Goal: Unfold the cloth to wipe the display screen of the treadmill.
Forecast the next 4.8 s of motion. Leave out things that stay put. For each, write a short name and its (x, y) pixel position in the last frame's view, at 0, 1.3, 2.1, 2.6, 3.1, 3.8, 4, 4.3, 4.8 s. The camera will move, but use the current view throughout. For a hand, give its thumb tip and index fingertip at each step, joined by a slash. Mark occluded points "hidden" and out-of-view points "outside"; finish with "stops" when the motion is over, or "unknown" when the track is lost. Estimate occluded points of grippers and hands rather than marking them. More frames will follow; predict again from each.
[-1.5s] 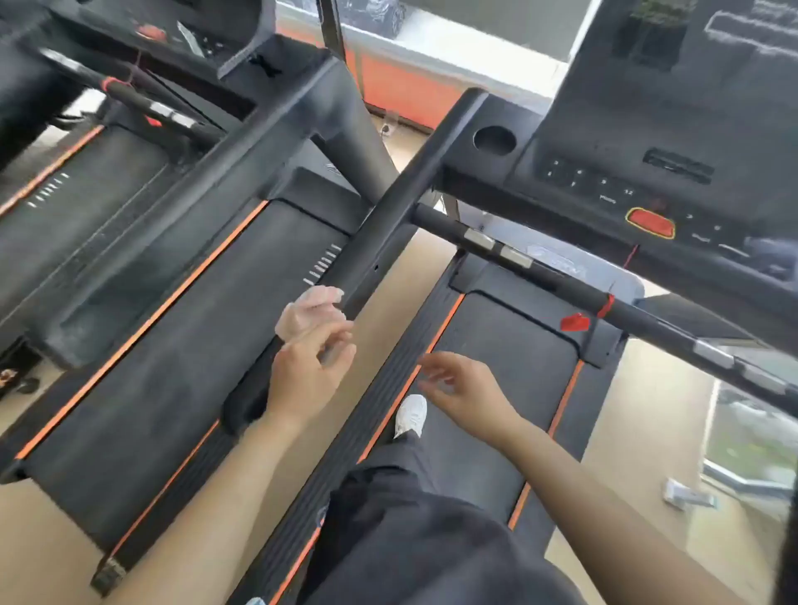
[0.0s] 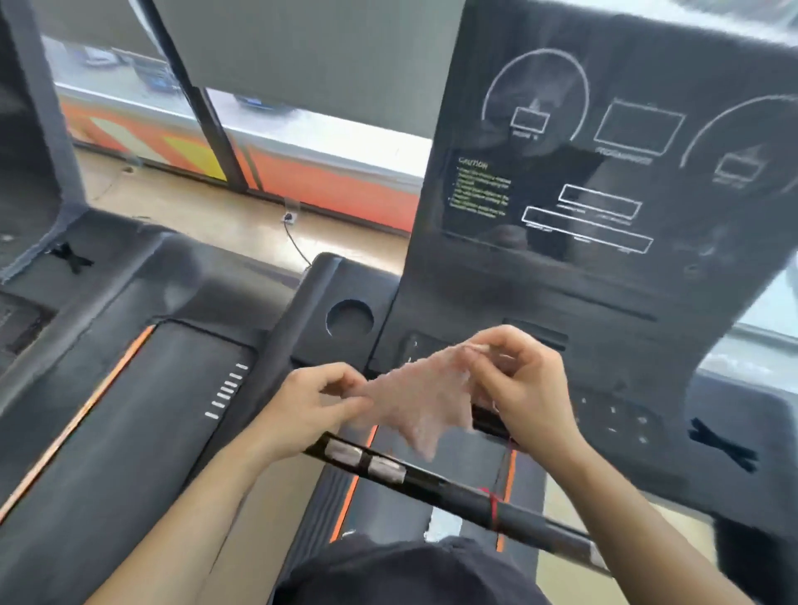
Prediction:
pink cleaning cloth: (419, 397) (479, 217) (541, 116) (539, 216) (652, 78) (604, 237) (669, 150) (734, 107) (661, 268)
left hand: (368, 404)/(369, 399) (409, 221)/(410, 232) (424, 257)/(415, 227) (433, 273)/(412, 234) (481, 300)/(491, 259) (489, 312)/(503, 279) (489, 310)/(502, 280) (488, 312)/(502, 280) (497, 306)/(501, 278)
right hand: (465, 353)/(467, 356) (439, 253)/(422, 213) (496, 142)/(517, 76) (498, 232)/(508, 182) (599, 88)/(643, 25) (559, 246)/(589, 198) (614, 161)/(654, 108) (677, 112)/(742, 57) (611, 272)/(651, 230)

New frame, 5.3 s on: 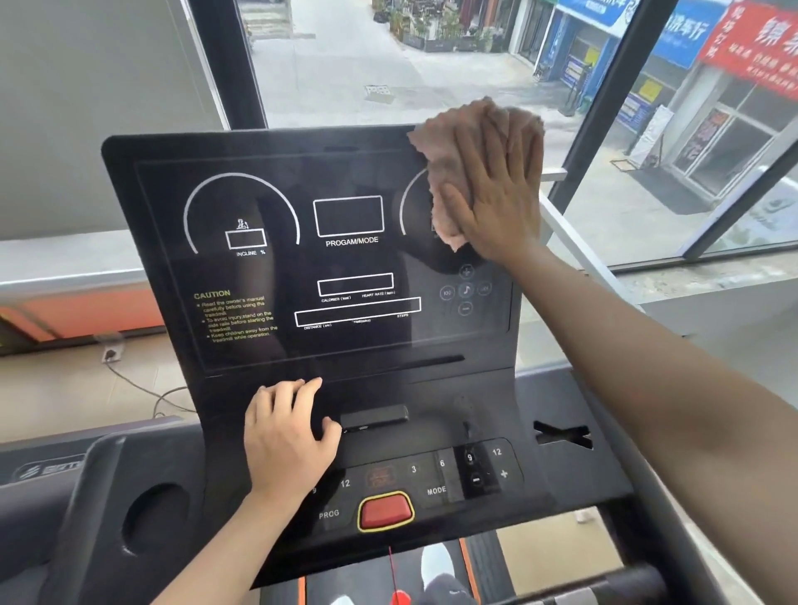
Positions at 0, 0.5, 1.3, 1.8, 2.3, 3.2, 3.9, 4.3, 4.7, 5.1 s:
pink cleaning cloth: (476, 162) (484, 347) (501, 390) (463, 395) (349, 413) (253, 446) (457, 406) (507, 454) (505, 448) (473, 465)
left hand: (318, 421)/(308, 390) (317, 423)/(309, 384) (492, 406)/(517, 374) (428, 397)/(456, 367) (319, 435)/(334, 398) (229, 558)/(223, 518) (263, 566)/(233, 524) stops
right hand: (451, 184)/(467, 130) (470, 355)/(485, 312) (534, 377)/(529, 337) (484, 418)/(499, 379) (457, 426)/(470, 391) (261, 498)/(252, 460) (469, 441)/(466, 417) (495, 506)/(507, 468) (482, 496)/(495, 445) (429, 512)/(456, 456)

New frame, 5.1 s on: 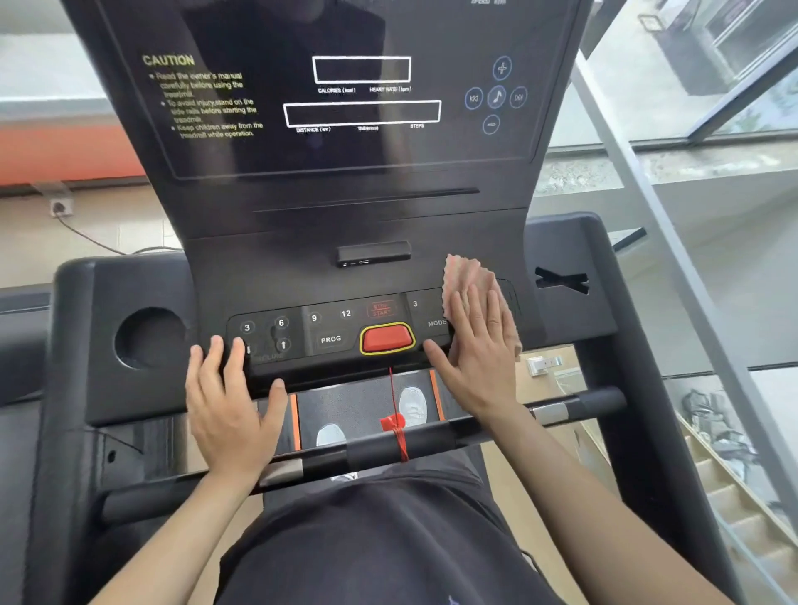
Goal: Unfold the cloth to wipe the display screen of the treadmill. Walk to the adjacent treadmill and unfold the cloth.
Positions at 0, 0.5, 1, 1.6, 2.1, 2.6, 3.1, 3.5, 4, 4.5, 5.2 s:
pink cleaning cloth: (476, 299) (387, 309) (261, 341) (295, 342) (475, 310) (516, 418) outside outside outside hidden hidden
left hand: (269, 377)/(231, 343) (269, 376)/(232, 344) (222, 404)/(190, 363) (323, 357)/(272, 308) (488, 333)/(466, 290) (512, 424)/(504, 432) outside outside outside unknown
right hand: (430, 339)/(458, 292) (347, 358)/(369, 301) (232, 404)/(218, 330) (443, 363)/(485, 326) (517, 389)/(517, 358) (527, 448)/(527, 418) outside outside outside outside unknown

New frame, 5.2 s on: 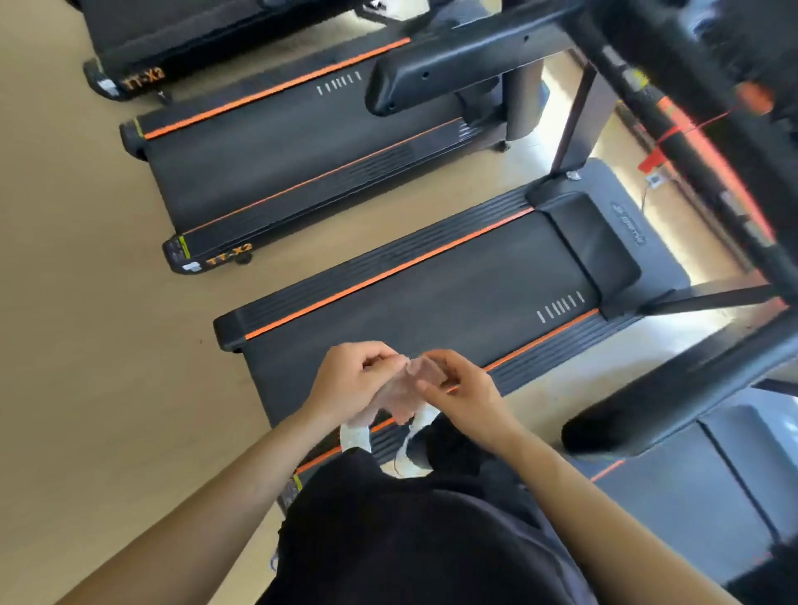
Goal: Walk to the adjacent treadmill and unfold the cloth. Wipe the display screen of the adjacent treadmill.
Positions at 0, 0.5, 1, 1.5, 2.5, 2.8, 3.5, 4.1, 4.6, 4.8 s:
pink cleaning cloth: (401, 390) (496, 215) (635, 79) outside outside outside outside outside outside outside
left hand: (399, 360)/(403, 369) (525, 193)/(510, 201) (623, 60)/(630, 55) outside outside outside outside outside outside outside
right hand: (418, 385)/(419, 362) (521, 225)/(518, 223) (678, 95)/(674, 84) outside outside outside outside outside outside outside

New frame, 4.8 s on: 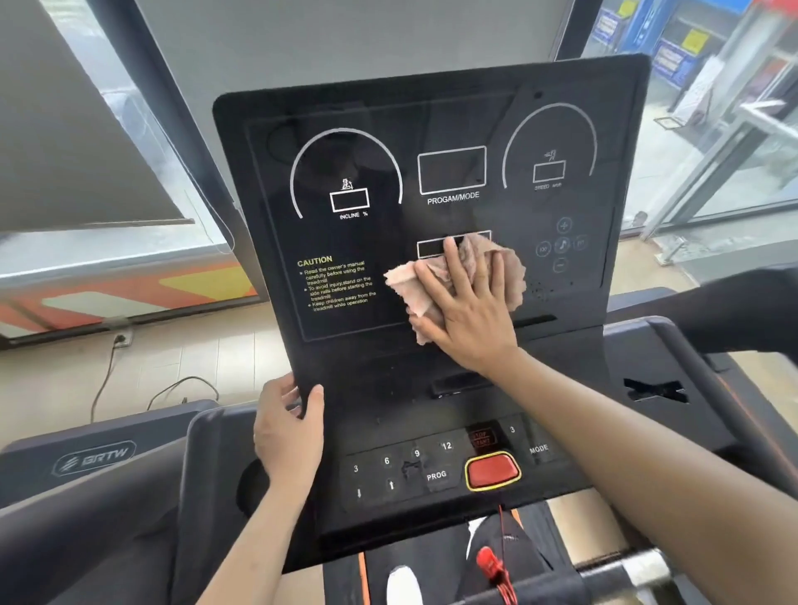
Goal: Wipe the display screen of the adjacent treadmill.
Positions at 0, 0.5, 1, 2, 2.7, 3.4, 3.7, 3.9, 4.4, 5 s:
pink cleaning cloth: (456, 282) (467, 236) (518, 149) (597, 109) (578, 282) (549, 330) (511, 342) (511, 344) (522, 349) (386, 380)
left hand: (314, 387)/(296, 379) (418, 387)/(403, 346) (426, 388)/(415, 347) (426, 376)/(416, 348) (424, 375)/(416, 345) (413, 386)/(412, 344) (420, 386)/(414, 346) (494, 384)/(506, 351) (516, 369)/(537, 334) (381, 407)/(384, 370)
right hand: (416, 313)/(422, 259) (429, 265)/(428, 213) (469, 174)/(492, 114) (542, 115)/(578, 59) (562, 288)/(598, 257) (511, 351)/(543, 309) (513, 379)/(499, 327) (546, 352)/(537, 307) (560, 366)/(579, 311) (531, 367)/(563, 315)

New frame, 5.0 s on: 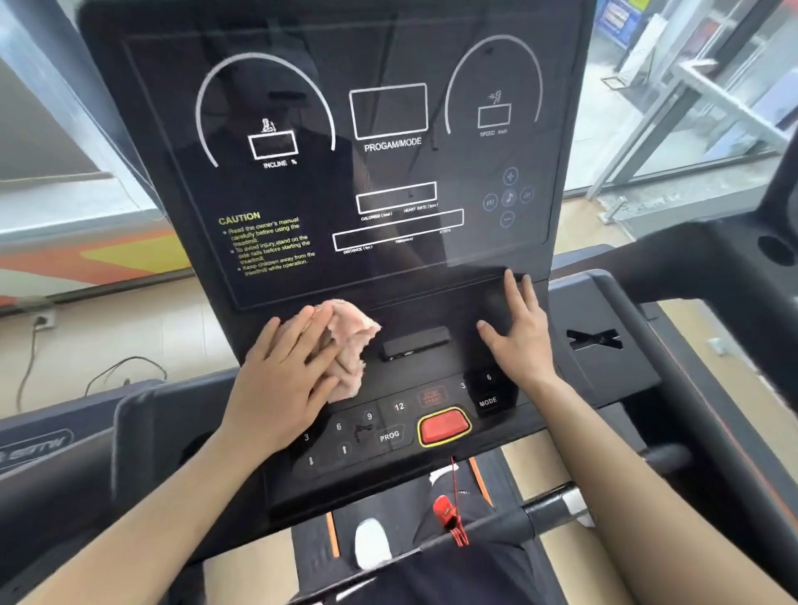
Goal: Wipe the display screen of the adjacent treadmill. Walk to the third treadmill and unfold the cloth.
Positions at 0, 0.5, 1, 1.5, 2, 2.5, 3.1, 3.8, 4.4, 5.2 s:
pink cleaning cloth: (334, 346) (301, 386) (309, 372) (460, 328) (552, 332) (566, 370) (527, 358) (382, 414) (339, 547) (307, 441)
left hand: (330, 373)/(332, 336) (295, 431)/(292, 382) (285, 465)/(279, 450) (301, 470)/(278, 453) (310, 472)/(280, 452) (307, 472)/(278, 450) (306, 471)/(278, 451) (307, 484)/(279, 447) (360, 575)/(333, 506) (313, 475)/(299, 449)
right hand: (481, 323)/(511, 270) (395, 397)/(386, 360) (325, 424)/(316, 389) (465, 360)/(458, 350) (547, 361)/(544, 353) (542, 403)/(548, 360) (495, 393)/(493, 352) (364, 468)/(358, 422) (346, 522)/(347, 488) (513, 564)/(501, 542)

